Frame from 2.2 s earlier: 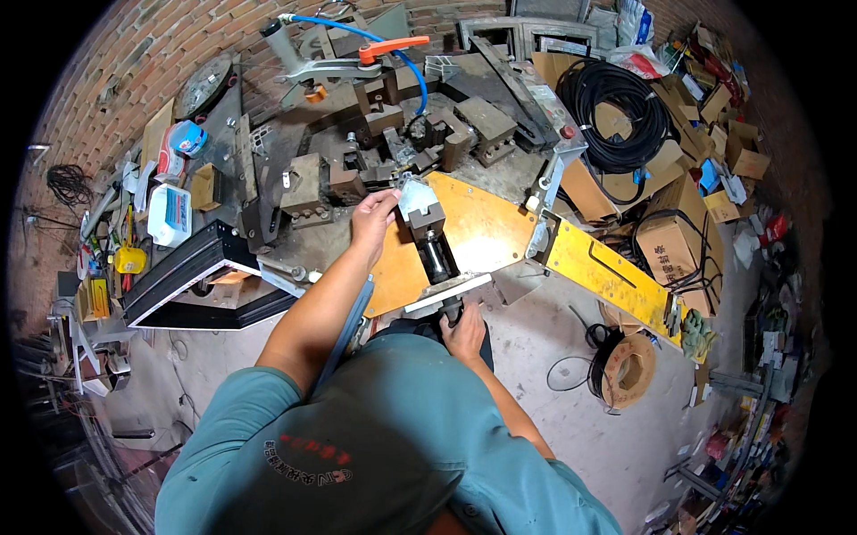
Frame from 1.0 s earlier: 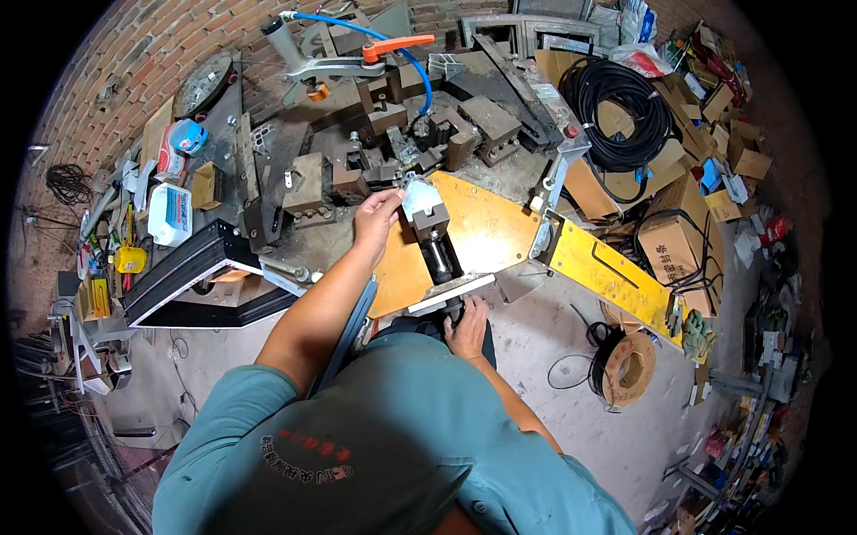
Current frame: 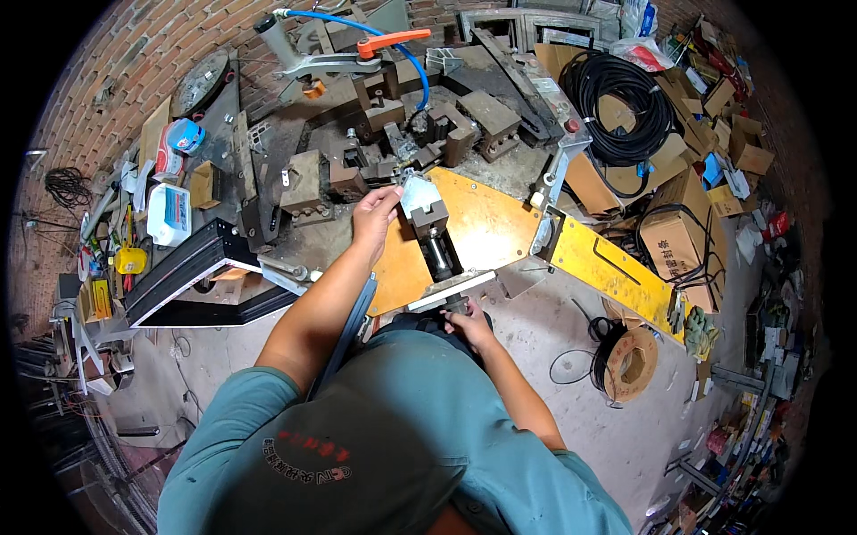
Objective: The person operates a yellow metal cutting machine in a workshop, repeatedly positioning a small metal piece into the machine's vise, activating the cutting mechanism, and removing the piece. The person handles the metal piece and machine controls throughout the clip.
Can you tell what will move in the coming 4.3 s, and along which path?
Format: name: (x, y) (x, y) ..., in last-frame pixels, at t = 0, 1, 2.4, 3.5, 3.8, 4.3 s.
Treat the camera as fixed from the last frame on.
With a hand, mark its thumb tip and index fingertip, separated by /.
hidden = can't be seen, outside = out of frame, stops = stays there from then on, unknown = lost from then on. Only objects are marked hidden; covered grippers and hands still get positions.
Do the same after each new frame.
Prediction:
dark metal adjustment screw knob: (457, 306) (452, 305) (436, 293) (445, 285) stops
left hand: (397, 190)/(397, 189) (390, 191)/(390, 188) (374, 184)/(376, 179) (382, 175)/(389, 182) (385, 176)/(393, 181) (390, 171)/(395, 180)
right hand: (448, 315)/(449, 301) (445, 315)/(448, 311) (432, 309)/(448, 285) (437, 306)/(451, 289) (433, 305)/(451, 286) (432, 301)/(450, 281)

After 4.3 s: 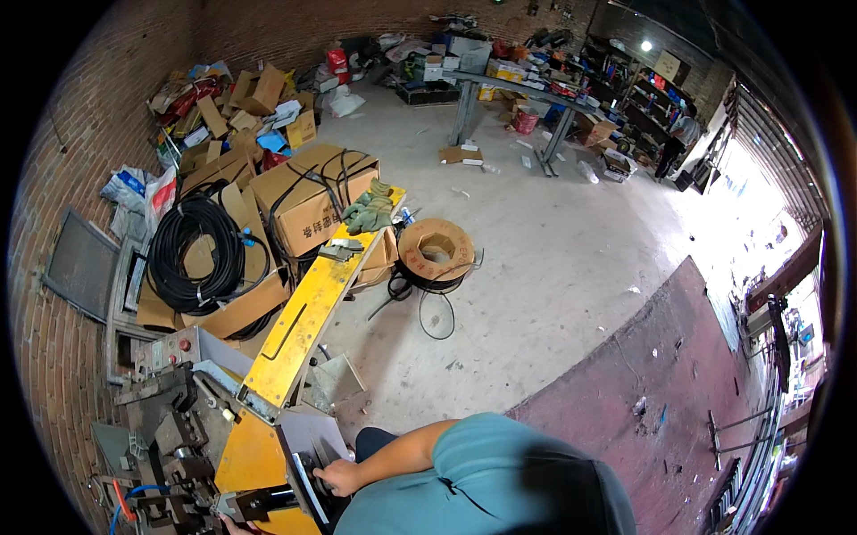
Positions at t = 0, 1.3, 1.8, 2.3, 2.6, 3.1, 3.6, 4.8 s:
dark metal adjustment screw knob: (319, 477) (322, 479) (337, 472) (336, 469) (335, 470) stops
right hand: (337, 490)/(319, 473) (340, 489)/(324, 473) (344, 480)/(331, 464) (343, 477)/(340, 471) (341, 477)/(330, 463) (340, 483)/(330, 472) (344, 483)/(343, 478) (340, 483)/(338, 478)

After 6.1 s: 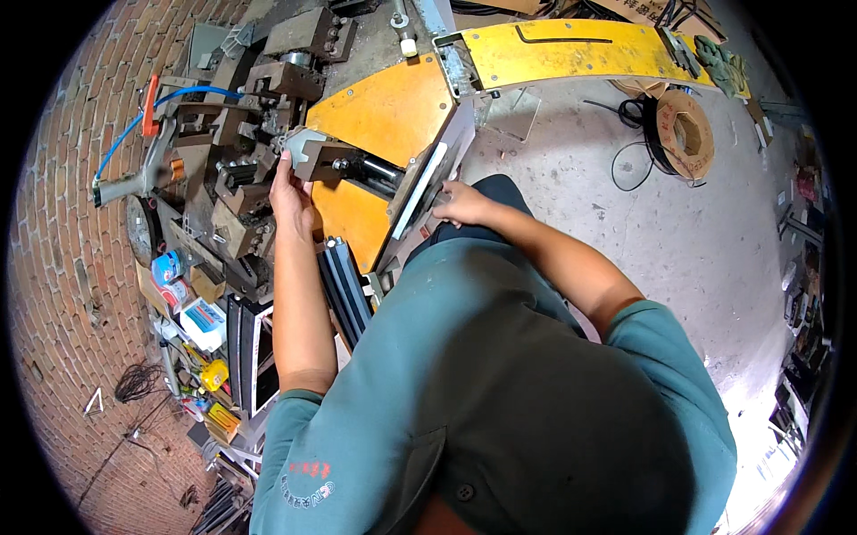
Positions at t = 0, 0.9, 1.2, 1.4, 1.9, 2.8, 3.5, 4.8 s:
dark metal adjustment screw knob: (439, 199) (428, 198) (430, 189) (423, 187) (427, 184) (430, 187) (425, 184) (449, 194)
right hand: (438, 212)/(437, 194) (429, 216)/(434, 203) (426, 212)/(425, 200) (426, 211)/(429, 183) (429, 207)/(432, 181) (422, 212)/(421, 203) (426, 208)/(431, 184) (446, 206)/(449, 191)

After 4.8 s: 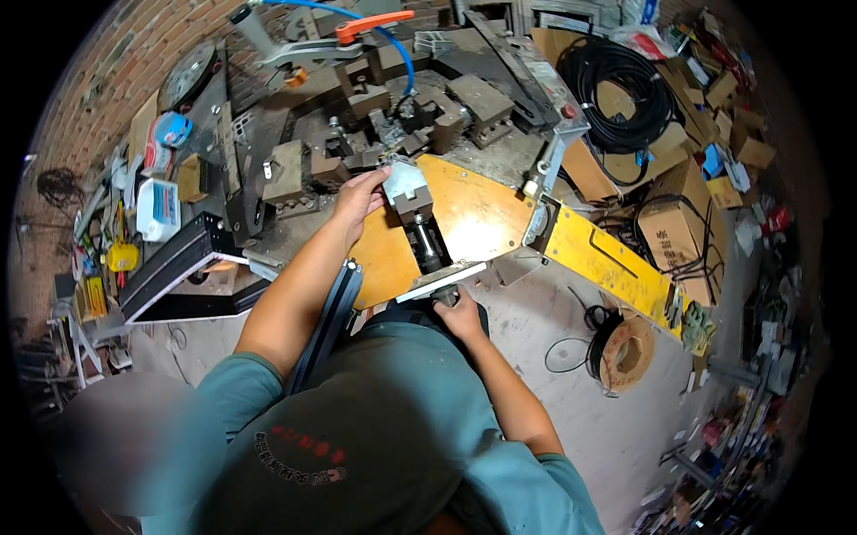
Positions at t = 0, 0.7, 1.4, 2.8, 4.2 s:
right hand: (438, 303)/(446, 293) (441, 305)/(440, 302) (436, 303)/(453, 287) (452, 291)/(461, 285) (457, 287)/(446, 288)

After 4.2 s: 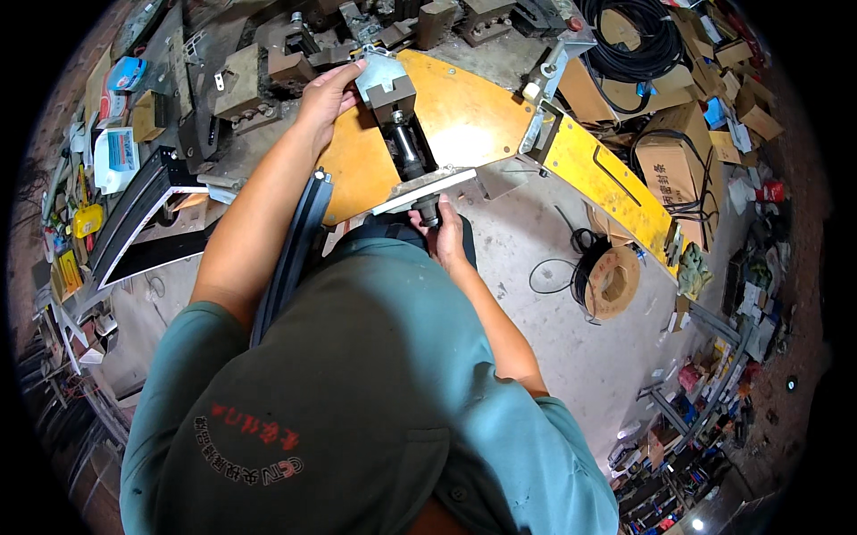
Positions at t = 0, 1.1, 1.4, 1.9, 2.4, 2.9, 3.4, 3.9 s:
right hand: (443, 196)/(429, 197) (424, 202)/(436, 196) (432, 201)/(438, 196) (439, 198)/(432, 196) stops

